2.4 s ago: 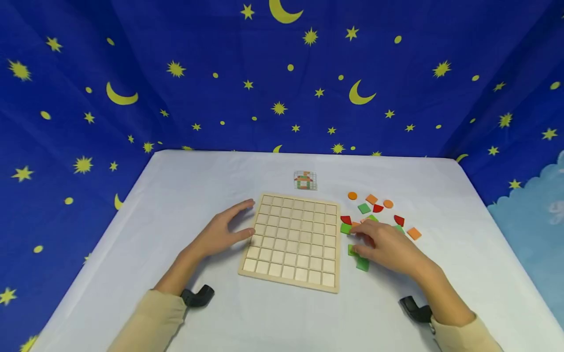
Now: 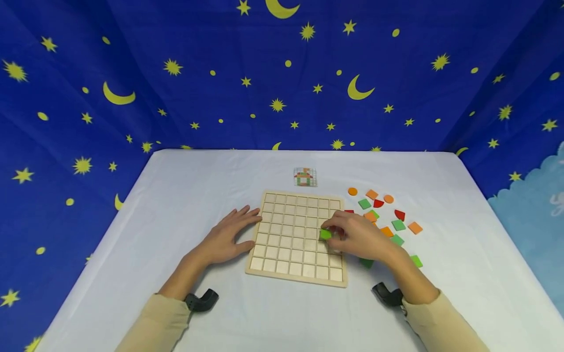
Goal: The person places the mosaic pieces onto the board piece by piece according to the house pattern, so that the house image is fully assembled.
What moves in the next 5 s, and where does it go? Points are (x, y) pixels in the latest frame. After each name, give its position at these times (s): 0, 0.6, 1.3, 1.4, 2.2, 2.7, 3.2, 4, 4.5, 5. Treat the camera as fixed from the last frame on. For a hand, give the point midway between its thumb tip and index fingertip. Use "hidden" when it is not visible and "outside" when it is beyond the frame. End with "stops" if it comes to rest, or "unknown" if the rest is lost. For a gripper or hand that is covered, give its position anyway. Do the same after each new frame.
lime green square tile: (325, 235) (308, 233) (296, 239) (295, 237) (284, 236) (277, 240) stops
right hand: (323, 238) (306, 235) (293, 240) (291, 241) (281, 238) (273, 242) (270, 242) (311, 230) (337, 223) (348, 223)

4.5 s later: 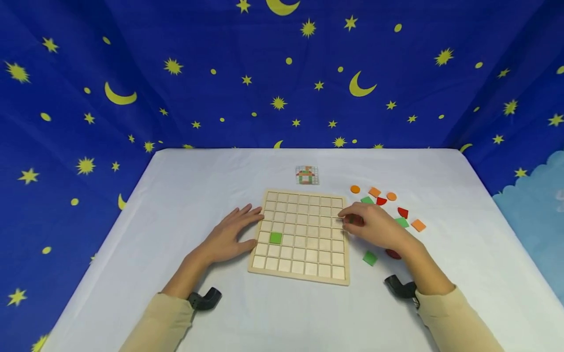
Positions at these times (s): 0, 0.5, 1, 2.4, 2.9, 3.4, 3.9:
lime green square tile: (353, 221) (353, 221) (352, 225) (349, 224) (341, 228) (330, 232) (321, 236)
right hand: (339, 222) (350, 221) (352, 225) (348, 226) (339, 229) (328, 235) (319, 238)

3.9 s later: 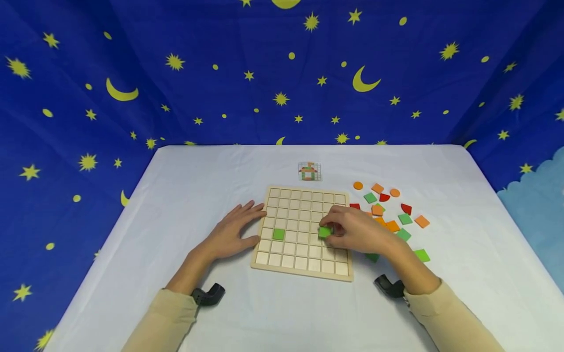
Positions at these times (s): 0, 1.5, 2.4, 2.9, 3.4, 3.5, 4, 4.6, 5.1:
lime green square tile: (324, 233) (295, 237) (280, 240) (277, 245) stops
right hand: (322, 235) (291, 241) (276, 243) (274, 246) (272, 247) (272, 246) (290, 232) (327, 210) (351, 204)

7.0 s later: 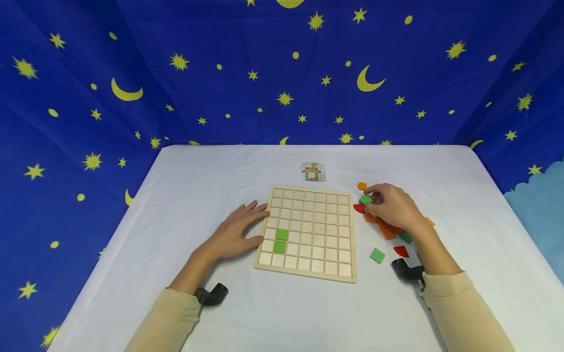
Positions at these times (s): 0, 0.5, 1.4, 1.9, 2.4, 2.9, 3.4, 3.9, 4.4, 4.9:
mint green square tile: (366, 199) (350, 208) (316, 230) (304, 239) (292, 244) (280, 254) (278, 259) stops
right hand: (364, 201) (348, 209) (314, 231) (301, 239) (289, 244) (277, 257) (275, 262) (279, 260) (304, 248) (337, 233)

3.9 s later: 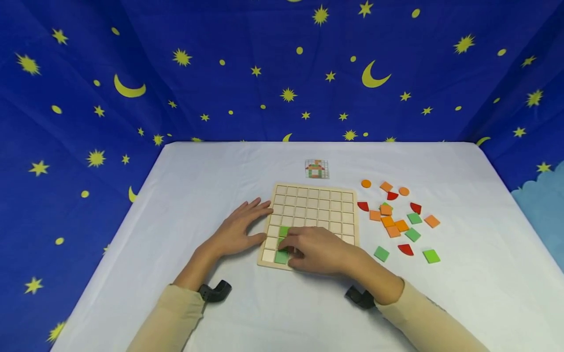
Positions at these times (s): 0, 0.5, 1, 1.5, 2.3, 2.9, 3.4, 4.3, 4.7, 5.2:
salmon orange square tile: (375, 215) (375, 215) (375, 215) (375, 215) (375, 218) (370, 218) (352, 224) (318, 247) (306, 253) (295, 258)
right hand: (282, 257) (308, 246) (341, 231) (368, 216) (372, 219) (369, 219) (350, 226) (315, 248) (302, 255) (292, 261)

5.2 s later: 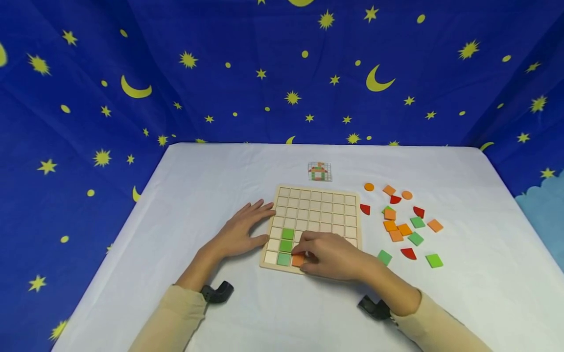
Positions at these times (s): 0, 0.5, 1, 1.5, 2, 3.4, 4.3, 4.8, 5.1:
orange square tile: (389, 214) (389, 214) (389, 214) (389, 214) (389, 214) (389, 214) (389, 217) (377, 222) (364, 228)
right hand: (294, 263) (293, 264) (297, 265) (318, 248) (342, 234) (391, 214) (387, 217) (375, 222) (360, 230)

